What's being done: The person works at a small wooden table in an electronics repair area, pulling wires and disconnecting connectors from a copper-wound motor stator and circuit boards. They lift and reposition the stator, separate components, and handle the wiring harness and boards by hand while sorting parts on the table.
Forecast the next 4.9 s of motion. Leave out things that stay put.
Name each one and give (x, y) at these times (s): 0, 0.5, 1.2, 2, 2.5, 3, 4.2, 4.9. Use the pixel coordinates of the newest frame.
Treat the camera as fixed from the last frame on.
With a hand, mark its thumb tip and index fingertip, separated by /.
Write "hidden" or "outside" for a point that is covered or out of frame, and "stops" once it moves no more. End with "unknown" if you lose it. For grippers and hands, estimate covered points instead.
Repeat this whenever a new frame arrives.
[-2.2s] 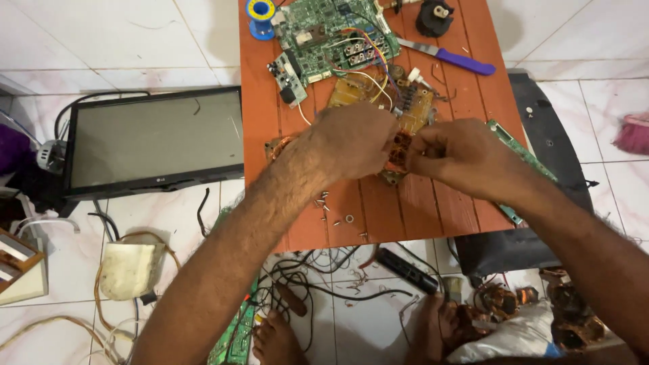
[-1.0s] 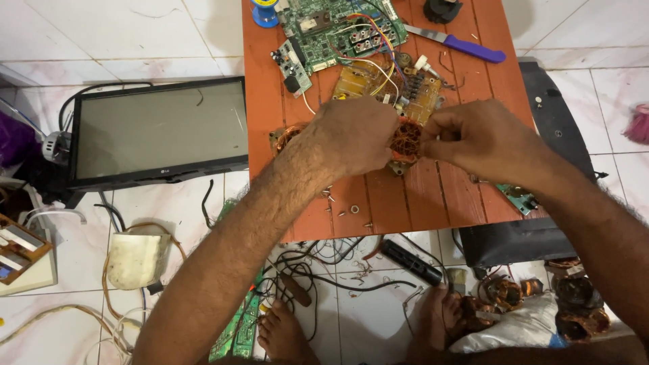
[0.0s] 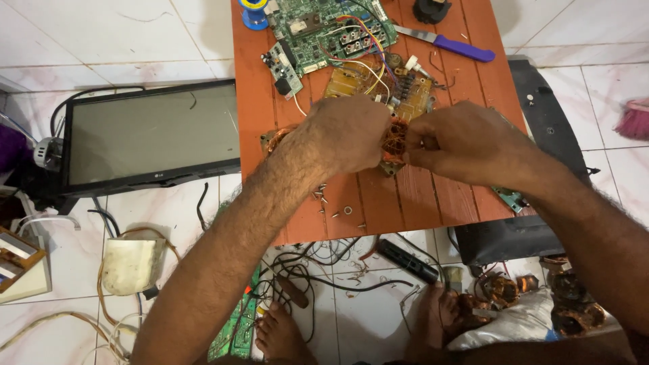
left hand: (361, 146)/(358, 145) (373, 154)/(368, 148) (317, 91)/(303, 98) (267, 1)/(279, 12) (399, 129)/(393, 132) (374, 154)/(363, 159) (382, 138)/(377, 140) (374, 142)/(378, 148)
right hand: (422, 155)/(428, 163) (422, 154)/(430, 161) (430, 139)/(417, 124) (349, 91)/(316, 102) outside/(355, 25) outside (584, 51)/(575, 52) (456, 158)/(446, 150)

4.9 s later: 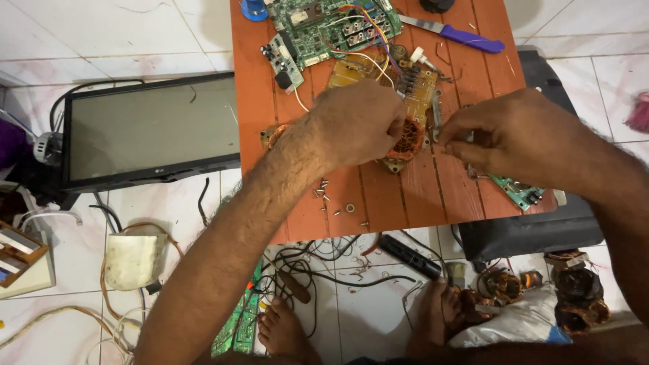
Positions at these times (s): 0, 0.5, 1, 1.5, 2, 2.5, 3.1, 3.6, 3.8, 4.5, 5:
left hand: (379, 137)/(383, 143) (377, 137)/(381, 144) (379, 138)/(383, 145) (376, 138)/(382, 143) (378, 140)/(382, 142) (400, 135)/(400, 128) (386, 109)/(373, 120) (373, 135)/(375, 138) (377, 137)/(381, 140) (376, 129)/(375, 131) (366, 128)/(365, 126)
right hand: (463, 154)/(453, 145) (452, 152)/(439, 146) (444, 150)/(434, 147) (436, 151)/(436, 154) (441, 149)/(434, 150) (451, 138)/(449, 144) (462, 152)/(457, 143) (450, 163)/(460, 164) (444, 166)/(456, 167) (427, 147)/(429, 145) (420, 146)/(423, 139)

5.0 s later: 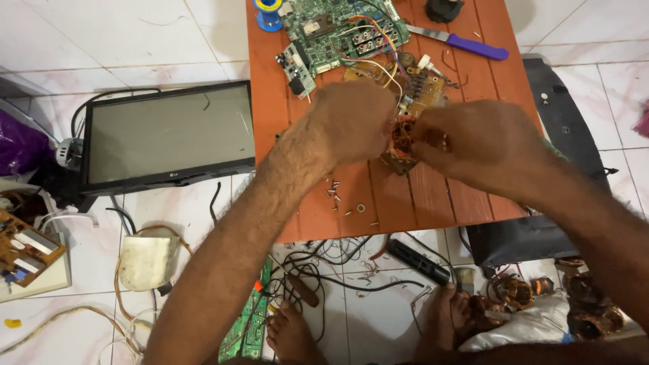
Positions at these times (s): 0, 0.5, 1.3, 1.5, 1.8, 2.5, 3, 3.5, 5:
left hand: (372, 132)/(371, 130) (292, 15)/(282, 19) (371, 129)/(399, 105) (401, 126)/(403, 135) (397, 133)/(393, 136) (377, 111)/(357, 111) (374, 113)/(357, 119) (385, 118)/(359, 120) (368, 108)/(365, 114)
right hand: (425, 150)/(428, 143) (378, 110)/(358, 78) (366, 0)/outside outside outside (413, 168)/(404, 113) (420, 166)/(407, 115) (418, 170)/(406, 117) (423, 124)/(409, 118)

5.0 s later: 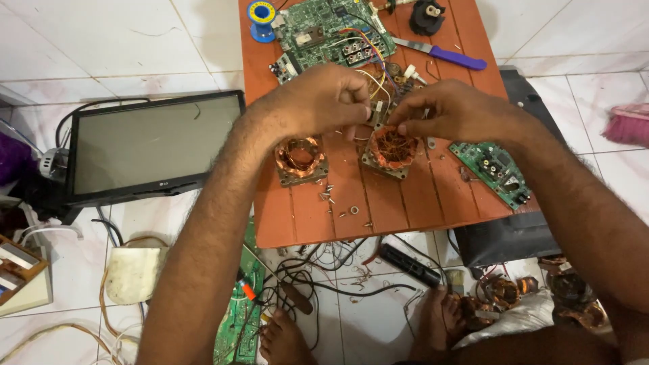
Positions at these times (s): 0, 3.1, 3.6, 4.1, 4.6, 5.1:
left hand: (357, 118)/(354, 124) (361, 110)/(344, 108) (357, 109)/(338, 107) (358, 99)/(368, 101) (362, 108)/(352, 107) (370, 107)/(355, 112)

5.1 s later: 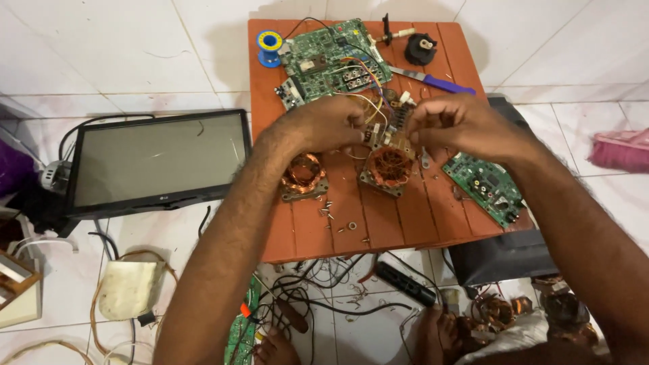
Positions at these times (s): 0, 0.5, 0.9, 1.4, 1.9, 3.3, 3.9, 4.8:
thin copper wire strand: hidden hidden hidden hidden (397, 119) (393, 132) (394, 135) (366, 188)
left hand: (365, 136)/(351, 139) (353, 129)/(344, 116) (346, 122)/(327, 66) (370, 120)/(366, 54) (383, 120)/(389, 114) (369, 129)/(369, 133) (377, 121)/(376, 132) (376, 144)/(368, 151)
right hand: (413, 138)/(410, 140) (410, 131)/(409, 133) (417, 117)/(414, 116) (413, 125)/(410, 124) (408, 130)/(405, 135) (412, 137)/(406, 138) (412, 133)/(408, 134) (422, 135)/(418, 134)

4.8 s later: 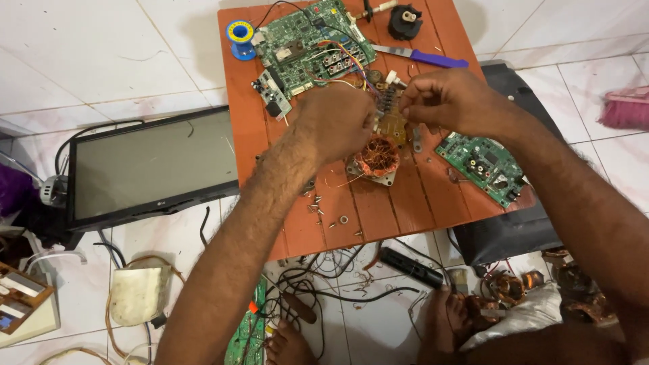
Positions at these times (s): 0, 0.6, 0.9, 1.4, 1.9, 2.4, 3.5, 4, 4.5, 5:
thin copper wire strand: (355, 176) (352, 179) (338, 177) (336, 178) (335, 177) (384, 120) hidden hidden hidden hidden
left hand: (362, 130)/(354, 137) (367, 125)/(362, 130) (368, 122)/(361, 129) (367, 128)/(354, 135) (364, 127)/(353, 130) (369, 116)/(363, 127) (354, 98)/(346, 112) (345, 108)/(328, 124) (350, 115)/(322, 121) (395, 88)/(386, 102)
right hand: (410, 115)/(406, 115) (408, 118)/(405, 119) (409, 118)/(404, 119) (408, 122)/(401, 120) (407, 124)/(400, 125) (398, 123)/(391, 122) unknown

